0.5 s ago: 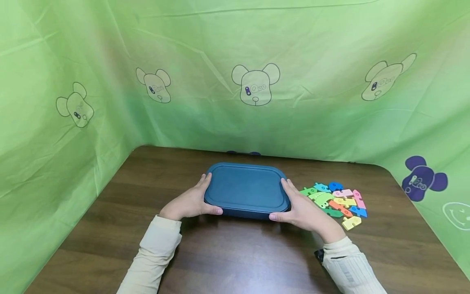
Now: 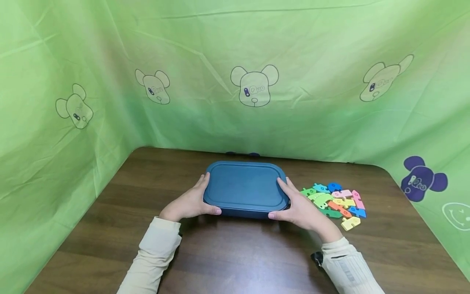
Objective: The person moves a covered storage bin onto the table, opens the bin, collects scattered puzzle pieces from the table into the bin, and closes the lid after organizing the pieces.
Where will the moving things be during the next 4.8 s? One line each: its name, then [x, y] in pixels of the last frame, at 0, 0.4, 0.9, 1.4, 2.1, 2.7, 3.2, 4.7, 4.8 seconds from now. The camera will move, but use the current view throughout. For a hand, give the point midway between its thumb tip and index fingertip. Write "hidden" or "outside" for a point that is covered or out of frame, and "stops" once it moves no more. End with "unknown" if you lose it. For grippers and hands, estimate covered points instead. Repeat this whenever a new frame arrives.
dark blue bin lid: [245, 185] [244, 184] [237, 175] [216, 172] [192, 170] [174, 171] [162, 175] [149, 187] [149, 189]
right hand: [285, 194] [285, 193] [279, 188] [257, 185] [232, 179] [210, 180] [199, 185] [182, 196] [183, 197]

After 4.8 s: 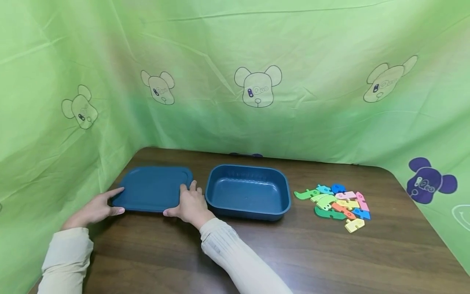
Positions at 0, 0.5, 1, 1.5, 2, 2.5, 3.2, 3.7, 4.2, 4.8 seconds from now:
left hand: [138, 199] [140, 202] [141, 200] [170, 182] [217, 182] [228, 188] [232, 190] unknown
right hand: [186, 198] [189, 202] [189, 197] [206, 177] [275, 170] [319, 180] [345, 193] [331, 192] [323, 193] [319, 199]

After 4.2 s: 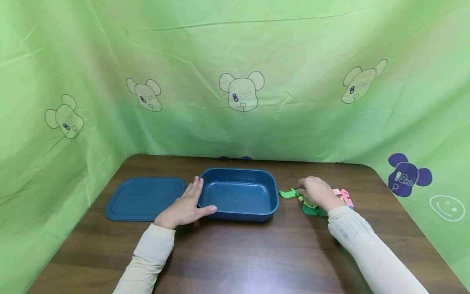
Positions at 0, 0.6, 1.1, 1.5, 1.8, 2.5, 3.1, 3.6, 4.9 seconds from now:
long bright green puzzle piece: [292, 194] [289, 194] [289, 195] [290, 192] [290, 186] [285, 174] [271, 171] [257, 170] [227, 172]
right hand: [310, 192] [306, 198] [308, 200] [312, 194] [313, 189] [309, 177] [295, 175] [280, 173] [250, 172]

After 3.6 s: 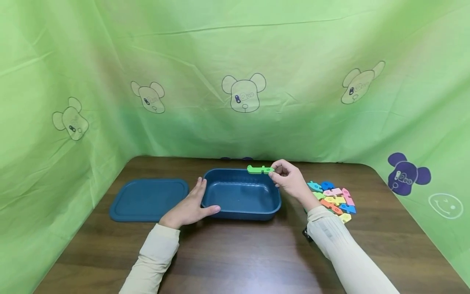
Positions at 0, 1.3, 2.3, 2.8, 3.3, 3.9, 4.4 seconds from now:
long bright green puzzle piece: [260, 170] [230, 172] [230, 187] [226, 188] stops
right hand: [282, 172] [252, 172] [250, 184] [247, 179] [276, 174] [320, 181] [361, 200]

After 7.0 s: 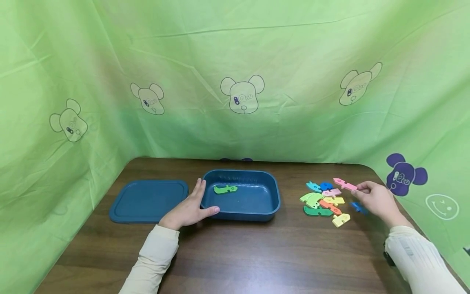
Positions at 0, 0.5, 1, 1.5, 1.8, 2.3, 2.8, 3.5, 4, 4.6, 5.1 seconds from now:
bright pink puzzle piece: [346, 185] [332, 178] [316, 177] [303, 176] [297, 175] [285, 174] [279, 175] [268, 175] [260, 175] [255, 174] [252, 174]
right hand: [367, 191] [352, 183] [338, 182] [324, 181] [318, 180] [307, 178] [300, 178] [289, 178] [282, 178] [276, 176] [272, 176]

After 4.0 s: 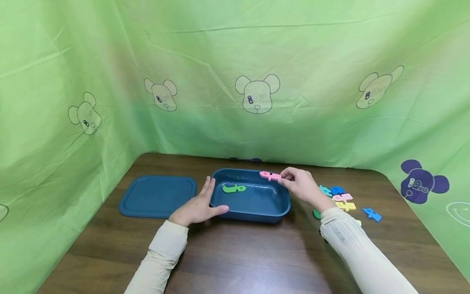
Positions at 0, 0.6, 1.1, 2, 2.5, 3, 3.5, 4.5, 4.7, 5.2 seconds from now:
bright pink puzzle piece: [271, 176] [266, 175] [263, 175] [262, 174] [261, 176] [269, 193] stops
right hand: [292, 179] [287, 178] [283, 177] [282, 177] [282, 178] [285, 177] [308, 181] unknown

